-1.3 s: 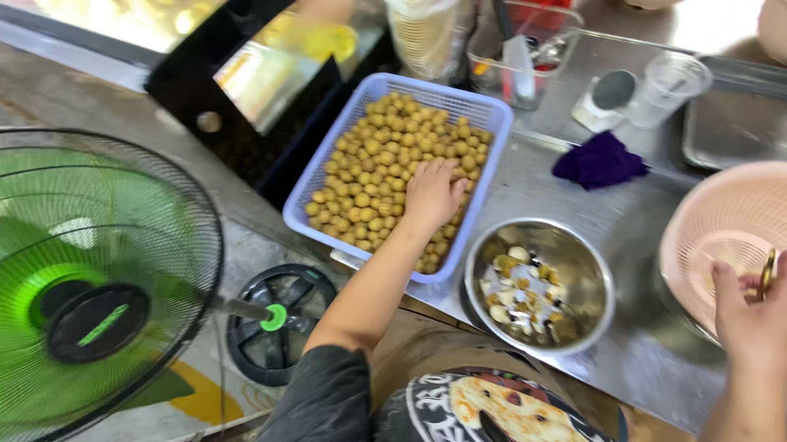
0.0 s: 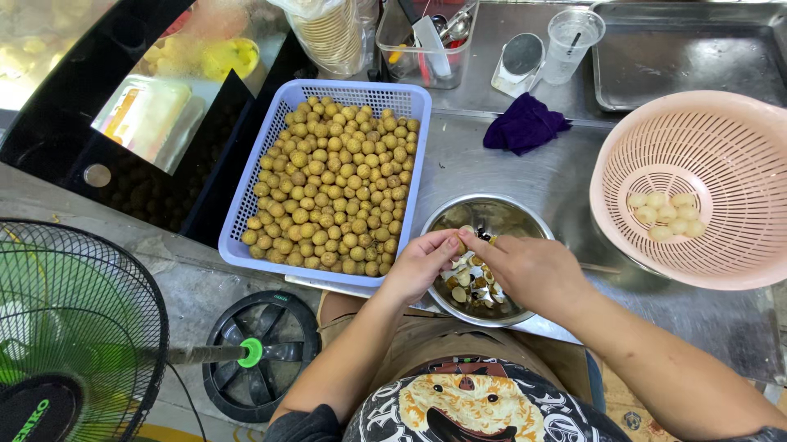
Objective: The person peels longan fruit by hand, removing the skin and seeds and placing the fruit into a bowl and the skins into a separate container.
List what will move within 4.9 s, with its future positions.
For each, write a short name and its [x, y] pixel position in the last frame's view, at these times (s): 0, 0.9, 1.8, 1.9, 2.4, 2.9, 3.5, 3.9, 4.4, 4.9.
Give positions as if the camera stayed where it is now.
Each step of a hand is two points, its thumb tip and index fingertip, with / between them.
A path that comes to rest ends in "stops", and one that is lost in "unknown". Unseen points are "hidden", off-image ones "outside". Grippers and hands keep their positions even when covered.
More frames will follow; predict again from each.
single longan fruit: [461, 244] [460, 235] [461, 241] [465, 242] [460, 262] [461, 267] [467, 263] [461, 262] [465, 249] [469, 245]
thin metal pitting tool: [595, 268] [482, 250] [570, 296] [582, 303] [585, 285] [578, 285] [580, 283] [536, 261] [493, 241] [491, 247]
left hand: [454, 241]/[469, 236] [451, 242]/[461, 224] [466, 246]/[468, 232] [469, 247]/[468, 235] [459, 239]/[463, 267] [459, 243]/[456, 267] [458, 246]/[459, 269] [454, 240]/[465, 272] [463, 254]/[468, 240] [466, 255]/[473, 226]
right hand: [493, 269]/[462, 235] [485, 259]/[486, 249] [482, 255]/[487, 250] [484, 254]/[492, 250] [484, 269]/[491, 265] [491, 279]/[488, 269] [489, 277]/[479, 257] [478, 270]/[479, 282] [484, 262]/[488, 242] [475, 253]/[476, 236]

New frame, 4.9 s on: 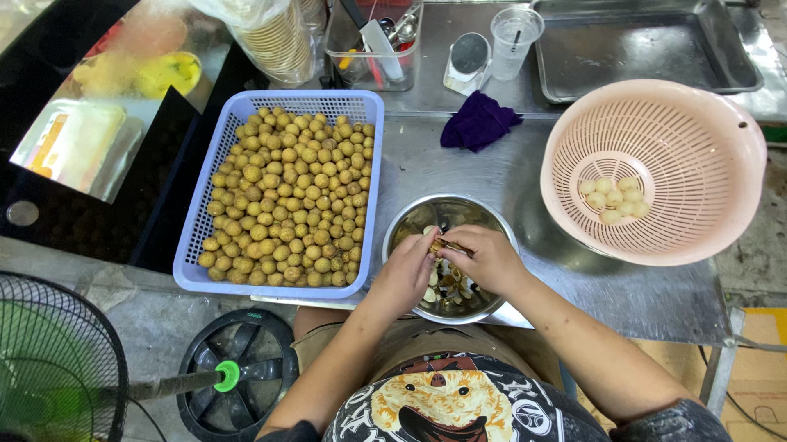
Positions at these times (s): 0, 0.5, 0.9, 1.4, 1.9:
single longan fruit: [434, 247] [428, 228] [434, 243] [442, 258] [454, 248]
thin metal pitting tool: [456, 247] [477, 239] [457, 249] [459, 265] [473, 251]
left hand: [432, 257]/[437, 228] [420, 235]/[426, 218] [430, 251]/[432, 232] [430, 251]/[442, 245] [445, 246]/[456, 239]
right hand: [441, 255]/[440, 237] [459, 243]/[456, 237] [442, 252]/[436, 227] [446, 267]/[441, 247] [452, 257]/[453, 243]

